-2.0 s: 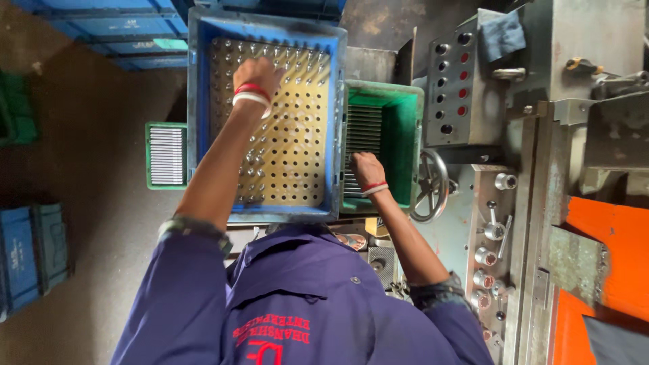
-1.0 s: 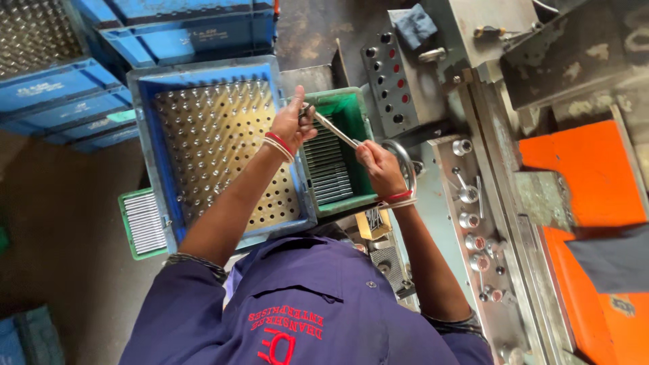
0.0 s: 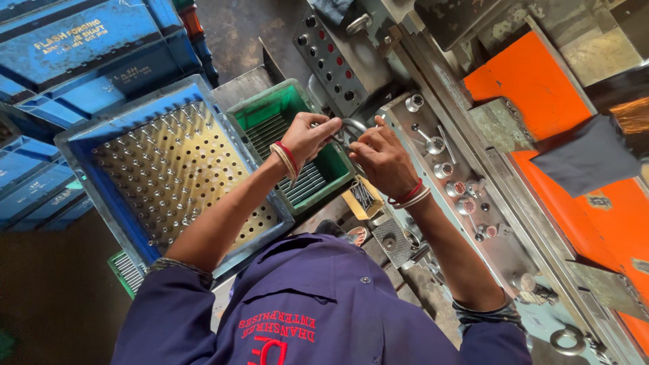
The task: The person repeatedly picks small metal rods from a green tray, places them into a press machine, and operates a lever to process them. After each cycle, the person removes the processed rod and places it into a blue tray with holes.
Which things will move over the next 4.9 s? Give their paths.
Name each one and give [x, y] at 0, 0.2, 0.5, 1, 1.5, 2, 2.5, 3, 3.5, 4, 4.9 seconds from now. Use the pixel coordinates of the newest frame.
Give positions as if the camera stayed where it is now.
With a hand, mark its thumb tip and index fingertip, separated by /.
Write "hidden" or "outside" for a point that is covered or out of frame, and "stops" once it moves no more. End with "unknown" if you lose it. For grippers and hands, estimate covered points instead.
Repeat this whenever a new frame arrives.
steel rod (first): [301, 164] [296, 170] [295, 163] [295, 152] [290, 137] [586, 34] [612, 132] [608, 136] [604, 139] [600, 143] [626, 142]
small metal clamp collar (first): [316, 125] [317, 130] [326, 132] [289, 113] [288, 109] hidden hidden hidden hidden hidden hidden
left hand: [339, 120]/[336, 137] [338, 128]/[332, 143] [347, 126]/[340, 143] [287, 96]/[291, 107] [296, 90]/[294, 89] outside outside outside/[645, 136] outside/[642, 128] outside outside
right hand: [351, 156]/[352, 148] [348, 157]/[349, 146] [347, 164]/[352, 179] [389, 183]/[392, 205] [454, 307]/[457, 309] outside outside outside outside outside outside

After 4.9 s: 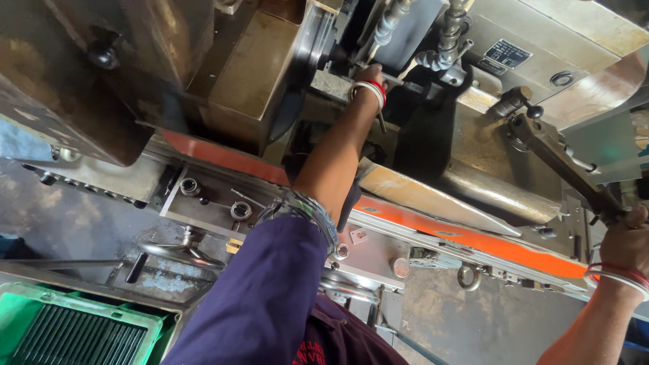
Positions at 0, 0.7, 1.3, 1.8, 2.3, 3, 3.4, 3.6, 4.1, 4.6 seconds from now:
steel rod (first): [380, 115] [379, 111] [383, 90] [381, 82] [379, 74] hidden hidden hidden hidden hidden
steel rod (second): [399, 82] [391, 77] hidden hidden [364, 80] [402, 111] [234, 121] [172, 170] [27, 284] outside
small metal clamp collar (first): hidden hidden [363, 67] [352, 77] [355, 64] hidden hidden hidden hidden hidden
small metal clamp collar (second): [358, 66] [360, 61] hidden hidden [338, 79] [383, 74] [231, 121] [170, 169] [38, 272] [8, 315]
thin hex key: hidden hidden hidden hidden hidden hidden hidden hidden [43, 278] [25, 337]
long dark machine lever: [564, 167] [569, 168] [560, 170] [570, 162] [567, 168] [532, 151] hidden hidden hidden hidden
left hand: [380, 52]/[383, 65] [378, 48]/[385, 62] [374, 51]/[377, 61] [368, 64]/[370, 75] [356, 54]/[358, 56] [420, 81]/[423, 69] [243, 138]/[236, 115] [99, 179]/[102, 175] [25, 258]/[47, 270] [4, 309]/[21, 320]
right hand: [636, 219]/[623, 229] [640, 222]/[627, 232] [626, 225]/[618, 240] [622, 208]/[618, 220] [623, 217]/[623, 226] [468, 263]/[493, 248] [198, 222]/[195, 186] [181, 244]/[180, 208] [49, 265]/[62, 285] [16, 333]/[33, 327]

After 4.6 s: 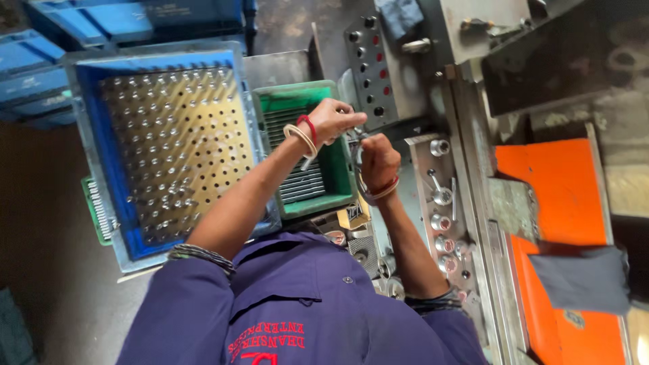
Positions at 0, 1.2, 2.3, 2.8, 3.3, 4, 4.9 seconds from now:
steel rod (second): [312, 154] [287, 161] hidden hidden hidden hidden hidden
steel rod (third): hidden hidden [301, 127] [360, 162] [359, 154] [344, 171] [324, 190]
small metal clamp collar (second): [344, 113] hidden [268, 105] [354, 131] [365, 153] [353, 132] [355, 157]
thin hex key: [358, 140] hidden hidden hidden [395, 179] [394, 193] [372, 193]
left hand: [361, 113]/[352, 125] [183, 81]/[168, 89] [267, 79]/[274, 105] [358, 111]/[361, 115] [388, 145]/[377, 160] [371, 112]/[363, 130] [380, 158]/[371, 170]
right hand: [363, 134]/[364, 139] [265, 154]/[264, 152] [323, 143]/[326, 149] [365, 188]/[376, 183] [403, 195]/[404, 188] [397, 190]/[384, 206] [373, 205]/[368, 220]

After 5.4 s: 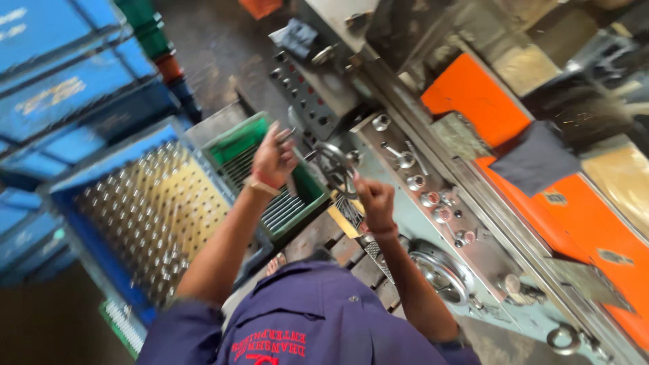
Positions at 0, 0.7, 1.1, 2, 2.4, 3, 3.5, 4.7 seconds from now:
steel rod (third): [289, 174] [320, 143] [417, 100] [561, 142] [565, 144] [586, 138] [580, 138] hidden
small metal clamp collar (second): [283, 137] [327, 120] [422, 97] hidden hidden hidden hidden [566, 96]
left hand: [277, 120]/[289, 128] [337, 132]/[341, 115] [434, 112]/[435, 99] [617, 102]/[609, 108] [611, 105]/[610, 115] [621, 83]/[615, 98] [618, 87]/[610, 96] [587, 92]/[590, 93]
right hand: [357, 179]/[362, 193] [451, 299]/[456, 304] [605, 317]/[610, 322] outside unknown

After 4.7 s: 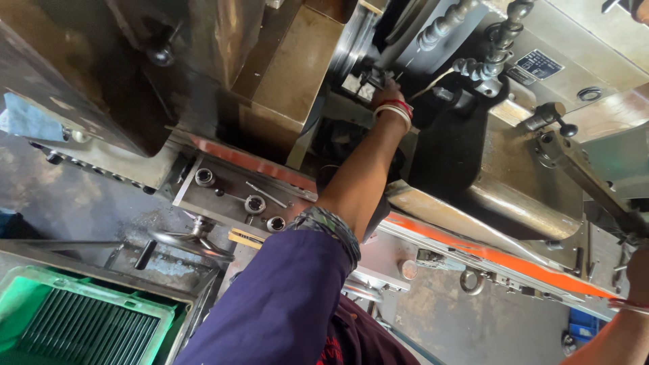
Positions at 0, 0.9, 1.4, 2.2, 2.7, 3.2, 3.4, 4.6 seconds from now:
steel rod (first): hidden [397, 89] [399, 85] [385, 99] outside outside outside outside
small metal clamp collar (first): hidden [367, 84] [364, 81] [388, 73] [55, 198] outside outside hidden
small metal clamp collar (second): [377, 78] [385, 65] [390, 68] hidden hidden hidden hidden hidden
thin hex key: hidden hidden hidden hidden hidden [30, 284] [14, 305] hidden
long dark machine lever: hidden [585, 190] [588, 194] [561, 203] hidden hidden hidden hidden
left hand: [393, 69]/[397, 68] [390, 57]/[398, 56] [382, 53]/[391, 57] [421, 82]/[422, 57] [116, 176]/[86, 166] [11, 260]/[41, 274] outside/[19, 294] outside

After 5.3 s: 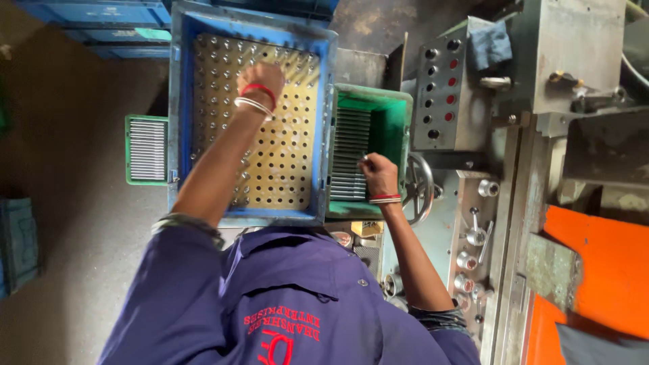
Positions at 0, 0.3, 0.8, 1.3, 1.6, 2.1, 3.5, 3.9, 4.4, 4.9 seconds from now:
steel rod (fourth): hidden [334, 121] [380, 174] [399, 180] [360, 200] [338, 210] [352, 194] [484, 239] outside hidden
small metal clamp collar (first): [364, 161] [380, 145] [368, 144] [403, 178] [394, 186] [391, 192] [364, 173] [524, 223] outside hidden
left hand: [279, 74]/[273, 74] [325, 103]/[313, 110] [374, 130]/[375, 141] [422, 184]/[417, 172] [418, 195]/[404, 199] [410, 201]/[393, 207] [383, 163]/[381, 165] [536, 227]/[532, 228] outside outside
right hand: [356, 155]/[359, 153] [367, 154]/[373, 144] [401, 198]/[406, 207] [398, 236]/[401, 235] [408, 245]/[414, 237] [398, 239]/[406, 232] [361, 363]/outside outside outside outside

